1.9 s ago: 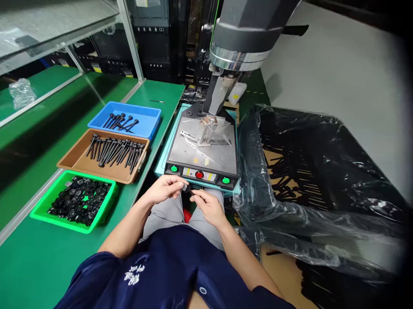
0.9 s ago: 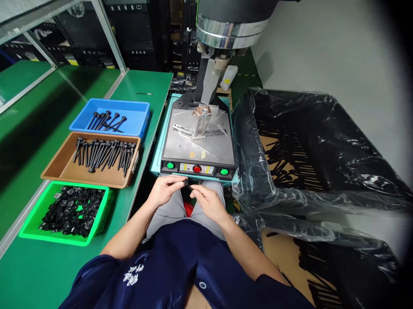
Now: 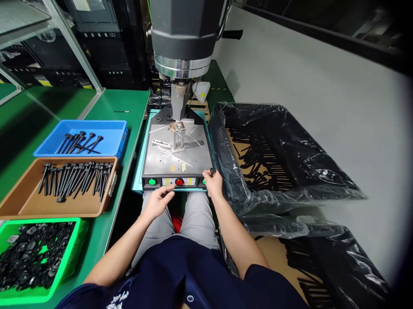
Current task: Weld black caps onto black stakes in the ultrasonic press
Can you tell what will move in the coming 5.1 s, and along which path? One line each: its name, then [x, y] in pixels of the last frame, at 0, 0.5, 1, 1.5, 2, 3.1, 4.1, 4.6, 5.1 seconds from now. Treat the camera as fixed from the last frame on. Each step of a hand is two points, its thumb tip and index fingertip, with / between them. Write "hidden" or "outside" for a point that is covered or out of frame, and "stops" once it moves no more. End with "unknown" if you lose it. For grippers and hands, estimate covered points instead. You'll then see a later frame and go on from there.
black cap: [212, 171] [205, 167] [201, 172] [203, 166] [208, 165] [180, 128] stops
black stake: [210, 175] [206, 175] [201, 187] [198, 179] [205, 180] [179, 136] [176, 136] stops
left hand: [174, 193]/[176, 187] [179, 186]/[180, 185] [173, 164]/[181, 165] [184, 171]/[186, 169] [178, 166]/[189, 167] [162, 157]/[170, 151] [167, 155]/[174, 150] [168, 159]/[175, 155] [170, 163]/[176, 160]
right hand: [202, 172]/[205, 173] [195, 172]/[199, 166] [193, 178]/[193, 172] [195, 160]/[196, 165] [199, 167]/[200, 164] [180, 129]/[179, 124] [178, 126]/[178, 124] [188, 125]/[186, 121] [190, 135]/[190, 134]

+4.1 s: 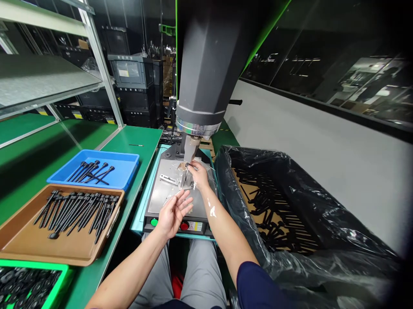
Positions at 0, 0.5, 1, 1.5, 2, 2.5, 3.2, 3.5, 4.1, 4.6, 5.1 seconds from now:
left hand: [176, 195]/[184, 191] [177, 200]/[184, 196] [178, 204]/[184, 200] [176, 208]/[182, 203] [174, 208]/[180, 203] [178, 226]/[179, 225] [153, 221]/[146, 210] [152, 220]/[147, 211] [157, 199]/[156, 194] [171, 182]/[169, 177] [172, 182]/[170, 183]
right hand: [189, 166]/[188, 163] [197, 165]/[195, 161] [199, 175]/[199, 173] [203, 187]/[202, 187] [204, 189]/[205, 190] [206, 194]/[207, 194] [214, 227]/[221, 216] [214, 228]/[222, 216] [215, 211]/[218, 206] [198, 189]/[201, 187] [206, 190]/[208, 191]

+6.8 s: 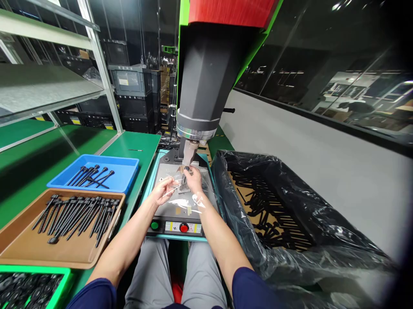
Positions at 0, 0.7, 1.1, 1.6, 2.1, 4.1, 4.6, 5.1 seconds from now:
black cap: [188, 169] [192, 181] [204, 223] [193, 225] [174, 220] hidden hidden hidden
black stake: [186, 177] [186, 191] [207, 242] [183, 229] [171, 227] hidden hidden hidden
black cap: hidden hidden hidden hidden hidden hidden [65, 266] [121, 247]
left hand: [173, 179]/[171, 180] [171, 181]/[169, 182] [169, 185]/[170, 187] [187, 242]/[188, 226] [169, 240]/[170, 232] [34, 305]/outside [71, 268]/[64, 275] [121, 251]/[114, 259]
right hand: [186, 170]/[186, 166] [190, 180]/[191, 178] [204, 222]/[203, 223] [189, 232]/[195, 221] [172, 235]/[178, 217] unknown

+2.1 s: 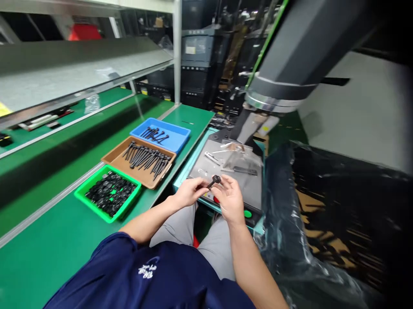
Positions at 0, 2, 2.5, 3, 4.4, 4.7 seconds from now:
black cap: hidden hidden [140, 179] [170, 184] [214, 195] [217, 193]
left hand: [208, 192]/[209, 187] [124, 192]/[120, 195] [142, 181]/[139, 184] [170, 186]/[165, 189] [213, 201]/[215, 194] [213, 197]/[220, 189]

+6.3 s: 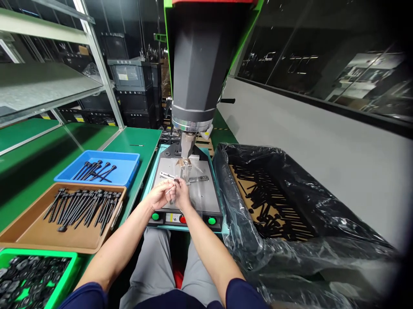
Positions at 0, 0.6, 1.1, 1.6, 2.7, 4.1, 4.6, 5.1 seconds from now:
black cap: [177, 181] [187, 163] stops
black stake: [173, 194] [185, 171] stops
left hand: [174, 185]/[173, 185] [174, 186]/[173, 185] [174, 184]/[173, 184] [173, 184]/[173, 184] [172, 191]/[172, 191] [160, 194]/[157, 191] [155, 216]/[149, 205] unknown
right hand: [175, 182]/[175, 179] [186, 165]/[187, 161] [186, 163]/[186, 159] [185, 162]/[186, 157] [190, 182]/[190, 180] [223, 211]/[222, 210] [214, 222]/[222, 215] [214, 222]/[222, 215]

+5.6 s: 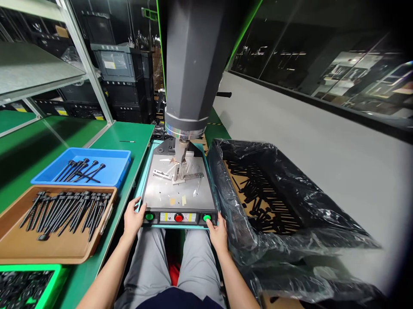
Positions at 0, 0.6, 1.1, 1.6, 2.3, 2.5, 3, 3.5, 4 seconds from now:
left hand: [146, 203]/[142, 197] [169, 192]/[168, 189] [165, 190]/[163, 189] [164, 188]/[162, 188] [161, 185]/[159, 184] [163, 189]/[160, 189] [167, 196]/[164, 197] [167, 191]/[165, 191] [164, 182]/[162, 183]
right hand: [209, 219]/[216, 211] [201, 179]/[204, 176] [196, 181]/[193, 182] [208, 191]/[205, 187] [197, 205]/[199, 184] [199, 204]/[201, 184] [218, 197]/[213, 188] [192, 176]/[191, 171] [179, 160]/[180, 159]

